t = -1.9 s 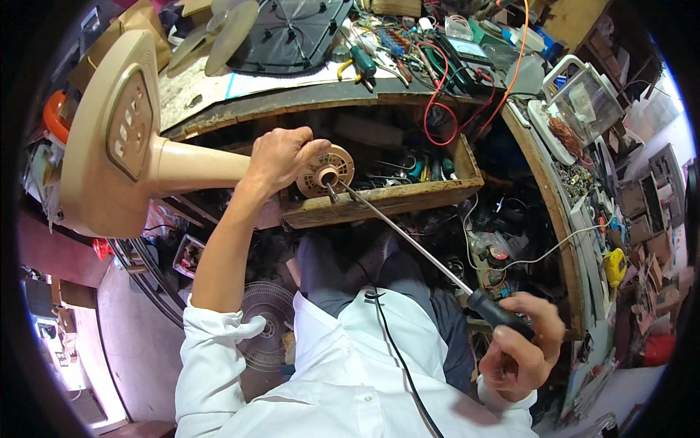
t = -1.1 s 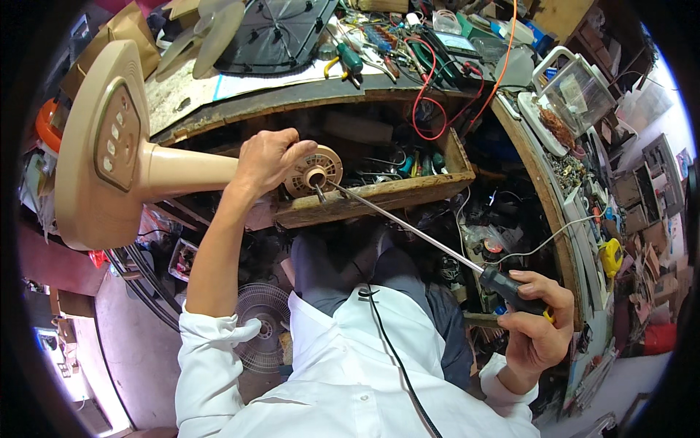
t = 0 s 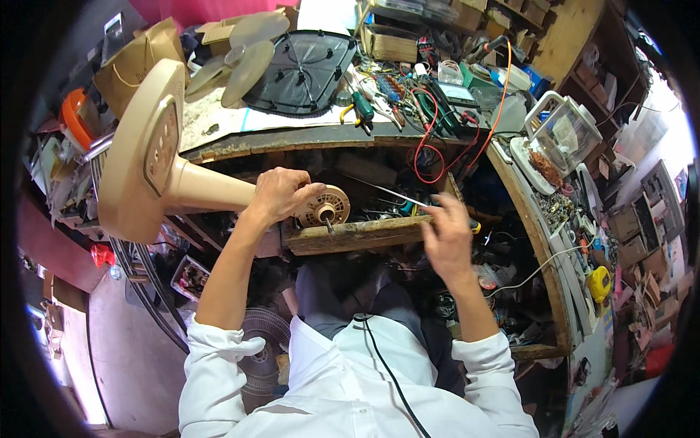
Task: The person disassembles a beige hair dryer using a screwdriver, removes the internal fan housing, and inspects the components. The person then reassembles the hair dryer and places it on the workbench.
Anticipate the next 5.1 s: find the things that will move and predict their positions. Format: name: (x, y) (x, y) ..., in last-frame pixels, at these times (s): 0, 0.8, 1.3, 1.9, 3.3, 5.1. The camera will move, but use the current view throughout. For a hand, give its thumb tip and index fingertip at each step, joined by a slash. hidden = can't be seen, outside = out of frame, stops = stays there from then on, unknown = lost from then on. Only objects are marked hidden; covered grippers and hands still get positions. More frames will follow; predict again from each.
beige fan stand with motor: (170, 177) (170, 176) (169, 174) (169, 157) (201, 80) (201, 85)
round beige vented motor cover: (324, 208) (321, 205) (318, 205) (339, 189) (433, 200) (330, 199)
left hand: (323, 186)/(304, 189) (252, 207)/(254, 193) (250, 206)/(253, 192) (248, 210)/(252, 190) (271, 112)/(273, 104) (320, 212)/(343, 181)
right hand: (425, 222)/(427, 209) (337, 197)/(336, 189) (337, 193)/(329, 182) (346, 160)/(333, 163) (451, 172)/(434, 170) (363, 215)/(359, 209)

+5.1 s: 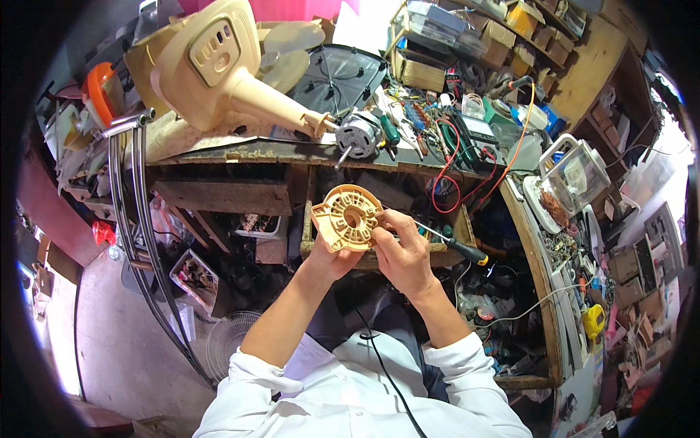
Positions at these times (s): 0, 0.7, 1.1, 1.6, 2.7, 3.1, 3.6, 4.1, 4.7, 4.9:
round beige vented motor cover: (349, 218) (349, 229) (345, 228) (344, 232) (342, 228) (366, 202) (355, 210) (355, 217) (366, 209) (355, 203)
left hand: (339, 229)/(362, 202) (331, 224)/(360, 211) (329, 222)/(357, 211) (310, 222)/(356, 212) (337, 230)/(351, 225) (356, 227)/(364, 226) (355, 228)/(359, 230) (362, 243)/(356, 243) (351, 229)/(361, 237) (345, 225)/(350, 233)
right hand: (379, 236)/(377, 231) (374, 249)/(375, 238) (372, 247)/(373, 234) (371, 248)/(371, 238) (371, 240)/(371, 223) (375, 228)/(381, 218) (372, 235)/(378, 224) (374, 247)/(377, 233) (382, 232)/(382, 219) (395, 230)/(401, 213)

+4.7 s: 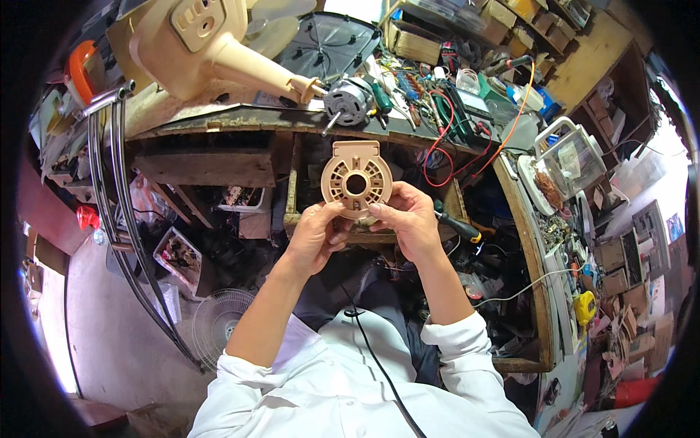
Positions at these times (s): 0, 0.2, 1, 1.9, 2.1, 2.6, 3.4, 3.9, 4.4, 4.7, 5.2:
long screwdriver with black and yellow handle: (442, 217) (442, 217) (450, 208) (406, 240) (406, 241) (405, 247) (402, 244) (380, 256) (368, 254) (363, 258) (359, 255)
round beige vented motor cover: (357, 180) (345, 173) (258, 179) (259, 182) (258, 182) (261, 183) (256, 176) (260, 169) (268, 167) (267, 169) (260, 169)
left hand: (340, 201)/(351, 210) (334, 196)/(339, 205) (267, 200)/(267, 201) (267, 204)/(265, 197) (266, 203)/(266, 198) (270, 206)/(267, 199) (267, 203)/(263, 194) (267, 200)/(261, 189) (270, 197)/(264, 189) (266, 202)/(263, 192) (264, 198)/(263, 189)
right hand: (374, 204)/(374, 191) (387, 203)/(394, 186) (498, 233)/(510, 227) (470, 261)/(484, 251) (471, 262)/(486, 251) (467, 273)/(485, 262) (488, 253)/(494, 231) (429, 297)/(423, 277) (391, 284)/(402, 280) (384, 286)/(381, 279) (381, 281)/(380, 279)

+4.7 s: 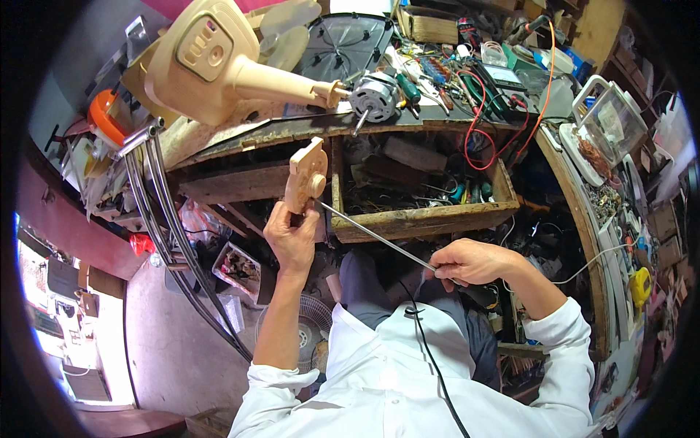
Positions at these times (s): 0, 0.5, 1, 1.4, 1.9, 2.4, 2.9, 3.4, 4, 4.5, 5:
long screwdriver with black and yellow handle: (407, 254) (403, 251) (393, 258) (389, 272) (415, 181) (453, 191) stops
round beige vented motor cover: (306, 177) (298, 178) (273, 188) (263, 189) (323, 172) (452, 156) (500, 172) (536, 166) (427, 163) (410, 170) (416, 179)
left hand: (310, 209)/(305, 200) (307, 205)/(305, 197) (282, 201)/(293, 203) (262, 208)/(268, 223) (306, 202)/(312, 205) (420, 185)/(418, 181) (425, 193)/(423, 188) (402, 191)/(403, 175) (366, 181)/(371, 176) (358, 188)/(363, 186) (390, 208)/(391, 204)
right hand: (436, 279)/(433, 272) (433, 274)/(431, 272) (431, 281)/(430, 278) (428, 289)/(429, 284) (436, 184)/(435, 184) (405, 187)/(384, 180) (397, 184)/(379, 176) (419, 177)/(404, 180) (584, 177)/(592, 187) (610, 200)/(608, 193) (580, 194)/(577, 184)

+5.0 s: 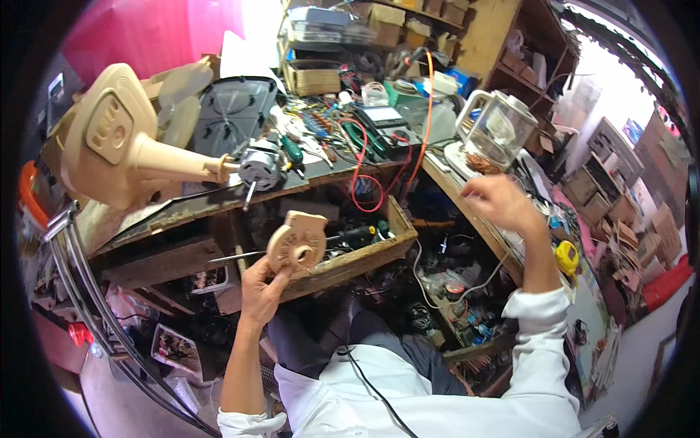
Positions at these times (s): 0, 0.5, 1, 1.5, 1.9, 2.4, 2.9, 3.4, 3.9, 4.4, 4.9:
beige fan stand with motor: (137, 152) (137, 152) (137, 152) (137, 152) (137, 152) (130, 157) (127, 160) (127, 160) (127, 160) (135, 110) (165, 48)
long screwdriver with black and yellow handle: (330, 242) (330, 242) (290, 252) (294, 249) (305, 245) (307, 241) (323, 248) (354, 227) (359, 230) stops
round beige vented motor cover: (297, 245) (287, 253) (168, 269) (141, 208) (135, 204) stops
left hand: (290, 268)/(291, 264) (280, 265)/(282, 259) (173, 255)/(181, 257) (138, 199)/(142, 204) (158, 199)/(150, 188) (209, 176)/(203, 155) (224, 171)/(215, 161) (223, 168)/(217, 160) (199, 162)/(198, 167) (217, 139)/(216, 146) (203, 123)/(191, 116)
right hand: (470, 202)/(466, 194) (313, 252)/(308, 241) (322, 251)/(317, 246) (315, 263)/(309, 259) (342, 232)/(341, 225) (345, 236)/(342, 225) (370, 241)/(370, 229) (396, 264)/(400, 257) (392, 272)/(396, 264) (396, 282)/(400, 274) (411, 275)/(406, 264)

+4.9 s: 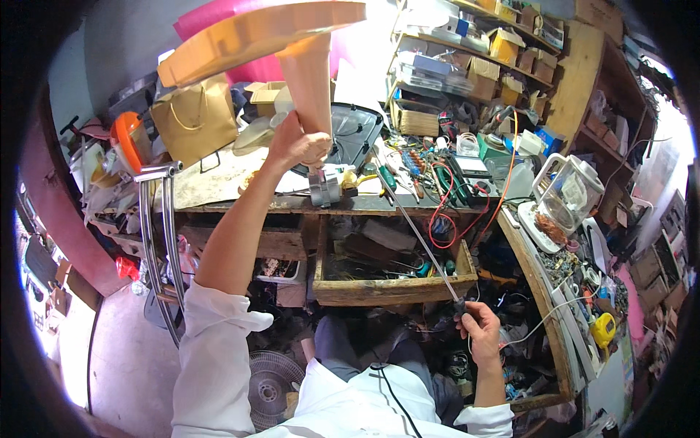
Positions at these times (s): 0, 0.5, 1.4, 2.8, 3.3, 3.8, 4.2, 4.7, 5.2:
beige fan stand with motor: (297, 64) (298, 83) (303, 85) (300, 66) (301, 67) (301, 62) (307, 64) (301, 64) (301, 60)
long screwdriver with black and yellow handle: (435, 264) (480, 196) (444, 114) (377, 90) (378, 92) (378, 85) (379, 85) (373, 87) (381, 87)
left hand: (325, 137)/(314, 128) (329, 150)/(316, 128) (332, 154)/(321, 137) (332, 150)/(322, 132) stops
right hand: (464, 315)/(463, 305) (551, 202)/(565, 192) (493, 55)/(509, 51) outside outside/(401, 2) outside outside outside outside

